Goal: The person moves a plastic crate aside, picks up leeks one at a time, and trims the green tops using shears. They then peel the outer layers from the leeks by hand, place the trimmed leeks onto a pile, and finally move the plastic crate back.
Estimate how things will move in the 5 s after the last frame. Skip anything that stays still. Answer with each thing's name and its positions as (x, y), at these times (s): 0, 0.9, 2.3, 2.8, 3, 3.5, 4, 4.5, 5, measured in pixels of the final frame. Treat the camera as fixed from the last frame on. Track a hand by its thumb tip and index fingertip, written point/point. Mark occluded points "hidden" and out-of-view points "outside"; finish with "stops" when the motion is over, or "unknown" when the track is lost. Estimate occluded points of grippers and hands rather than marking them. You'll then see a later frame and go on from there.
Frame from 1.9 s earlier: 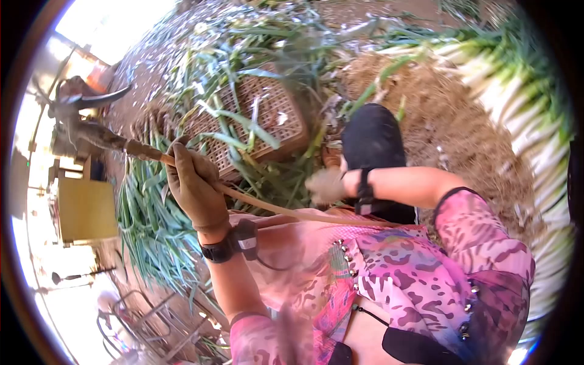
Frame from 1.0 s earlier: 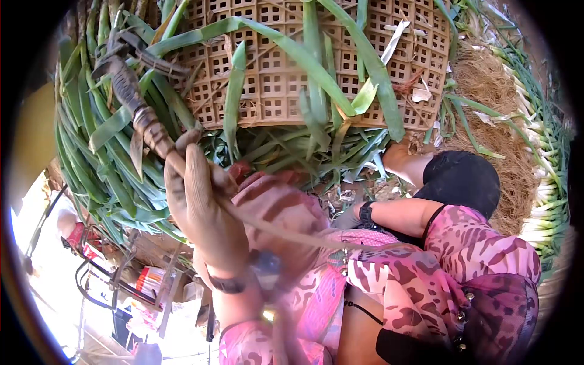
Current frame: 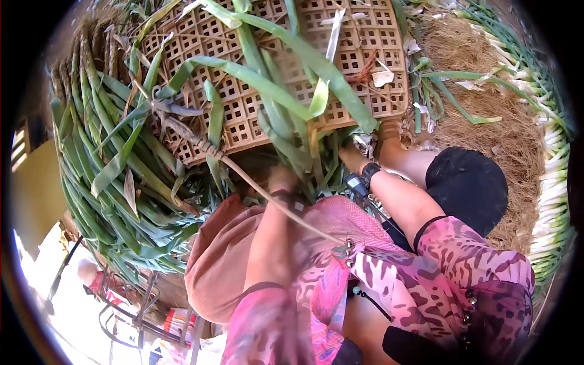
metal air gun with hose: (171, 120) (157, 138) (174, 93) outside (312, 6) stops
handful of green leaf scraps: (315, 164) (208, 251) hidden hidden hidden hidden hidden hidden hidden
bunch of unpeeled leeks: (114, 164) (114, 164) (114, 164) (114, 164) (103, 152) (113, 135) (110, 142) (101, 155) (117, 166)
left hand: (302, 167)/(291, 159) (180, 229)/(195, 223) (227, 273)/(231, 250) (53, 214)/(54, 212) (51, 212)/(52, 213) (63, 164)/(57, 168) (66, 175)/(74, 179) (63, 191)/(64, 179) (129, 200)/(113, 202)

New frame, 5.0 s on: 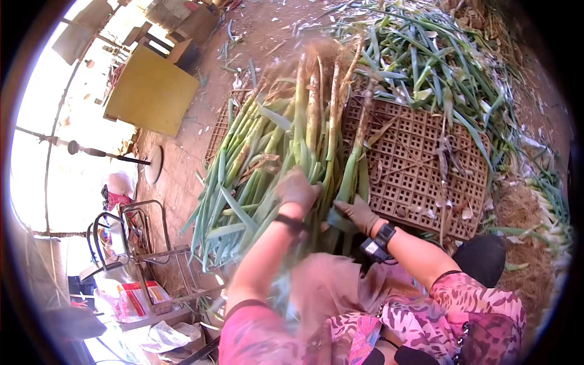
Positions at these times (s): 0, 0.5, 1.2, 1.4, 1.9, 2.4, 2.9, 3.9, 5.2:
metal air gun with hose: (443, 153) (443, 153) (443, 153) (443, 153) (443, 153) (443, 153) (438, 199) (415, 236) (433, 235)
bunch of unpeeled leeks: (292, 160) (288, 157) (274, 149) (280, 150) (340, 171) (366, 188) (360, 232) stops
single leek: hidden hidden hidden hidden hidden hidden hidden (412, 216) (447, 240)
left hand: (320, 185)/(299, 175) (244, 148)/(232, 151) (270, 170)/(268, 166) (279, 176)/(274, 172) (339, 209)/(326, 198) (354, 213)/(331, 198) (430, 269)/(432, 252) (387, 236)/(377, 221) (426, 275)/(419, 264)
right hand: (336, 203)/(341, 198) (321, 137)/(320, 127) (252, 122)/(258, 110) (272, 132)/(266, 111) (351, 156)/(349, 142) (423, 219)/(451, 194) (435, 293)/(432, 282) (420, 275)/(424, 269) (441, 281)/(447, 274)

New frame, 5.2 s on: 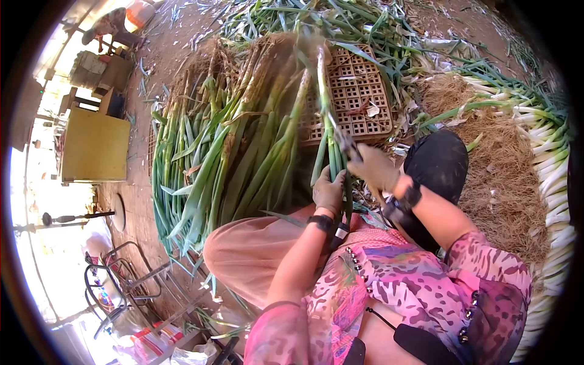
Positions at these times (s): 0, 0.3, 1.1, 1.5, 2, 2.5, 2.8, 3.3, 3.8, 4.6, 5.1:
metal air gun with hose: (346, 144) (345, 150) (333, 88) (349, 109) (346, 126) (331, 171) (340, 159) (340, 98) (352, 153) (339, 113) (346, 130)
single leek: (290, 132) (290, 132) (290, 132) (290, 132) (288, 133) (297, 139) (306, 115) (326, 121) (319, 119) (328, 123) (344, 114)
left hand: (343, 173)/(333, 168) (343, 172)/(333, 167) (342, 176)/(336, 172) (340, 177)/(347, 185) (292, 156)/(280, 149) (294, 165)/(279, 156) (306, 129)/(308, 130) (321, 146)/(326, 150) (318, 140)/(325, 144) (335, 149)/(336, 150) (277, 141)/(264, 140)
right hand: (350, 165)/(359, 159) (347, 169)/(358, 161) (331, 102)/(343, 100) (344, 124)/(357, 123) (343, 141)/(355, 140) (339, 189)/(344, 178) (346, 179)/(349, 167) (335, 111)/(346, 115) (352, 173)/(363, 164) (343, 128)/(348, 120) (345, 148)/(356, 143)

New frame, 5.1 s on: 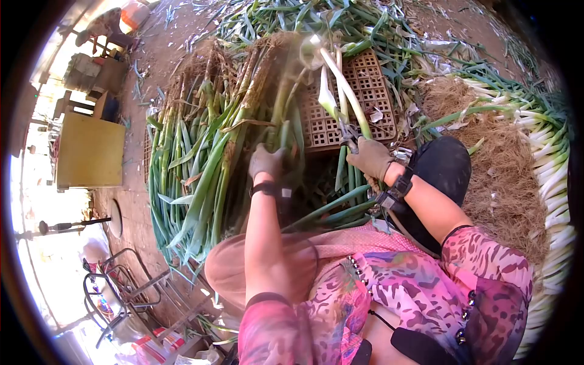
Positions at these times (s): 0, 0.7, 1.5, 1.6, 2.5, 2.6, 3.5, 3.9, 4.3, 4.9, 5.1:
metal air gun with hose: (349, 136) (348, 157) (335, 143) (339, 129) (333, 140) (345, 174) (341, 130) (319, 104) (322, 107) (335, 145) (339, 173)
single leek: (276, 128) (293, 132) (319, 121) (318, 118) (312, 135) (311, 134) (308, 147) (317, 151) (328, 147) (337, 129) (337, 129)
single slender leek: hidden hidden (278, 130) (278, 130) (278, 130) (278, 130) (278, 130) (278, 130) (278, 130) (308, 125) (296, 131)
left hand: (280, 149)/(266, 147) (283, 158)/(266, 157) (330, 163)/(319, 162) (328, 162)/(316, 160) (310, 159)/(309, 158) (301, 156)/(312, 157) (300, 164)/(319, 177) (310, 170)/(326, 184) (332, 169)/(336, 171) (313, 161)/(308, 160) (304, 156)/(307, 154)
right hand: (351, 157)/(362, 151) (355, 182)/(362, 173) (337, 161)/(349, 157) (336, 148)/(346, 149) (337, 157)/(344, 157) (349, 191)/(358, 186) (342, 147)/(352, 147) (323, 122)/(334, 118) (330, 122)/(336, 119) (337, 163)/(346, 166) (346, 194)/(351, 183)

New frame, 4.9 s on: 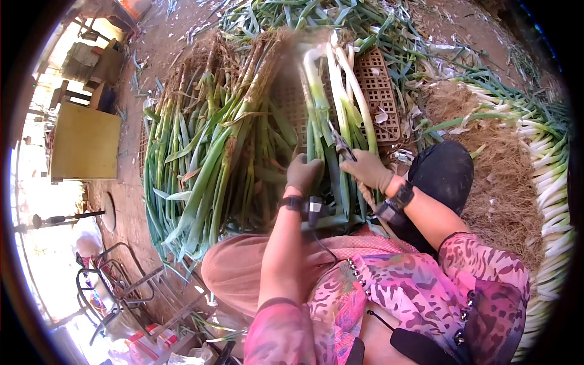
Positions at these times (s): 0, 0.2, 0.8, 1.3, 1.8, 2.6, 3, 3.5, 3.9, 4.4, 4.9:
metal air gun with hose: (341, 145) (345, 175) (324, 104) (313, 108) (342, 113) (325, 149) (343, 172) (330, 145) (339, 168) (339, 167) (349, 192)
single slender leek: (315, 123) (304, 129) (317, 134) (314, 139) (333, 129) stops
single leek: hidden hidden hidden hidden (256, 116) (290, 120) (306, 130) (309, 124) (309, 128) (311, 131) (311, 139)
left hand: (317, 161)/(311, 159) (309, 155)/(311, 153) (313, 165)/(316, 168) (303, 163)/(317, 172) (273, 142)/(259, 136) (296, 160)/(274, 152) (305, 157)/(307, 161) (309, 154)/(308, 166) (307, 156)/(307, 167) (302, 155)/(308, 167) (304, 154)/(313, 161)
right hand: (342, 164)/(351, 167) (352, 196)/(357, 185) (322, 122)/(333, 125) (319, 130)/(328, 127) (343, 130)/(356, 126) (330, 169)/(335, 159) (349, 195)/(356, 185) (335, 163)/(344, 160) (346, 187)/(354, 183) (345, 185)/(353, 182) (357, 213)/(367, 202)

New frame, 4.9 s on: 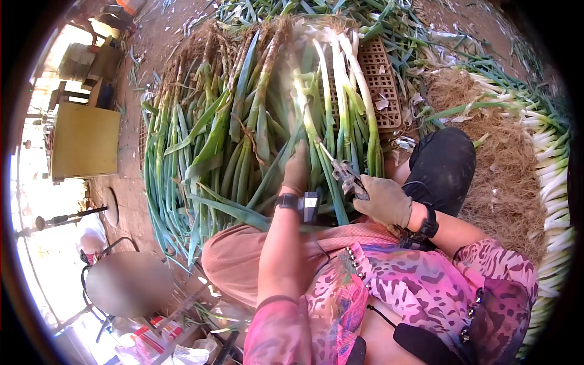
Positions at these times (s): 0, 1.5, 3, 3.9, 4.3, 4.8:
metal air gun with hose: (349, 180) (333, 133) (337, 153) (329, 106) (342, 121) (356, 126)
single leek: (309, 126) (314, 134) (294, 134) (321, 134) stops
single leek: (258, 105) (258, 105) (258, 105) (258, 105) (286, 114) (322, 144)
left hand: (303, 141)/(313, 148) (326, 161)/(327, 148) (300, 146)/(305, 146) (307, 130)/(298, 129) (307, 141)/(296, 141) (324, 167)/(318, 159)
right hand: (357, 201)/(367, 190) (338, 152)/(344, 144) (345, 175)/(350, 170) (330, 121)/(343, 126) (340, 139)/(354, 132) (349, 86)/(347, 86)

